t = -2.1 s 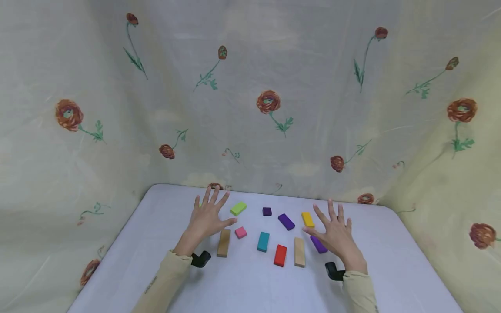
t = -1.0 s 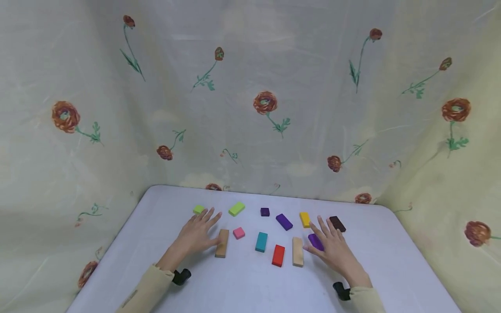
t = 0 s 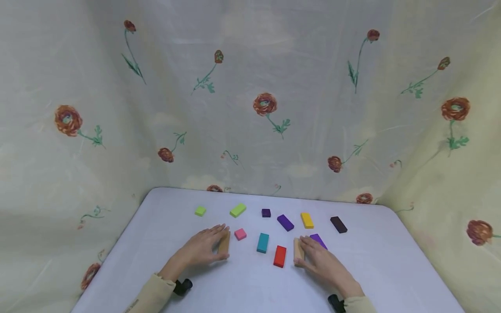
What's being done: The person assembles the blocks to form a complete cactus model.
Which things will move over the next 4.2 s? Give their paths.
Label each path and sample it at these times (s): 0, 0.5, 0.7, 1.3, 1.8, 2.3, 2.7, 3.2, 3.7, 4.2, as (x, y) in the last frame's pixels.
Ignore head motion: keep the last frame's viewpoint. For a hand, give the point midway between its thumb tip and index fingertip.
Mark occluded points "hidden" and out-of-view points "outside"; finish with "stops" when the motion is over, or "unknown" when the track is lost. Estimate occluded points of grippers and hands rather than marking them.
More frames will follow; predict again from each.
long plain wooden block: (225, 245) (224, 245) (224, 246) (224, 245) (224, 245) (226, 252) (234, 261) (249, 273) (262, 287) (267, 296)
left hand: (236, 236) (234, 239) (234, 240) (233, 243) (233, 243) (235, 253) (241, 264) (257, 274) (269, 288) (273, 296)

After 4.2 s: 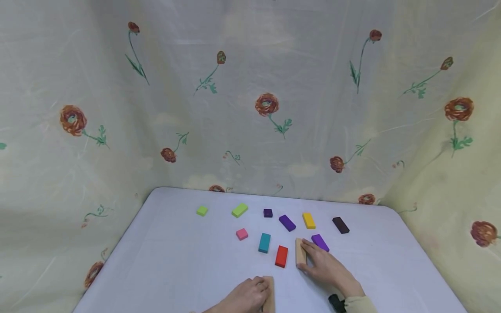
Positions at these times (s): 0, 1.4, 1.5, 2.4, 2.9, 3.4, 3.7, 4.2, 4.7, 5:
long plain wooden block: (268, 296) (267, 282) stops
long plain wooden block: (301, 253) (301, 253) (301, 252) (300, 251) (300, 246) (284, 237) (276, 239) (273, 244) (268, 246) (268, 246)
left hand: (275, 296) (275, 283) stops
right hand: (300, 248) (301, 248) (302, 248) (302, 247) (301, 240) (287, 232) (279, 233) (275, 238) (271, 240) (271, 240)

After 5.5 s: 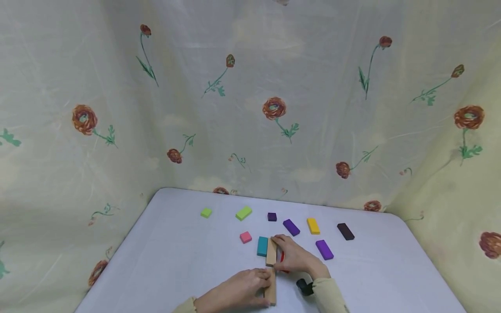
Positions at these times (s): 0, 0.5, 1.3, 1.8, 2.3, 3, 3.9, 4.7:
left hand: (276, 286) (277, 286) (275, 285) (277, 274) stops
right hand: (274, 245) (274, 244) (274, 246) (275, 246) (279, 239) (281, 231) (280, 209) (276, 212)

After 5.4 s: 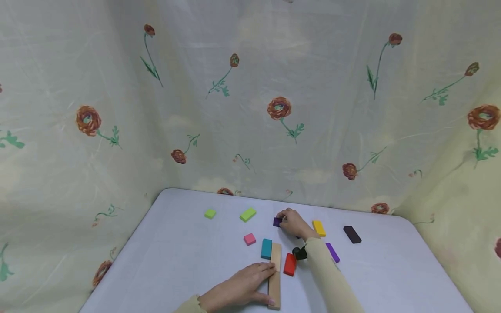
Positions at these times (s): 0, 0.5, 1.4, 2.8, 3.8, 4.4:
small dark purple cube: (277, 222) (279, 226) (277, 236) stops
right hand: (282, 217) (283, 222) (281, 230) (279, 233) (283, 226) (288, 234)

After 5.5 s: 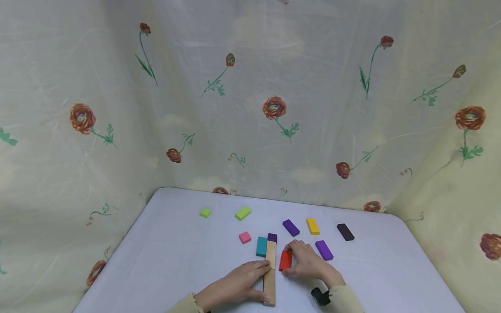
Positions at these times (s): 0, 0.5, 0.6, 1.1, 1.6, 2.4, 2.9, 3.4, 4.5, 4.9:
red rectangular block: (286, 260) (293, 257) (293, 258) (294, 261) (295, 259) (295, 255) (290, 253) (285, 252) stops
right hand: (287, 255) (296, 248) (296, 248) (301, 243) (300, 245) (300, 250) (295, 247) (291, 247) (305, 235) (320, 233)

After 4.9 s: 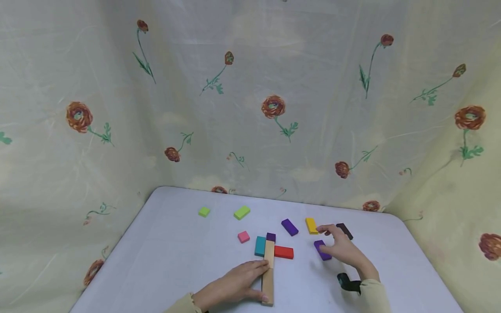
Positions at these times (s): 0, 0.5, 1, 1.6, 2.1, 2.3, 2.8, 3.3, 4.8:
purple rectangular block: (322, 250) (322, 250) (323, 250) (311, 246) (301, 242) (296, 239) stops
right hand: (319, 233) (325, 243) (324, 244) (315, 241) (304, 236) (301, 234) stops

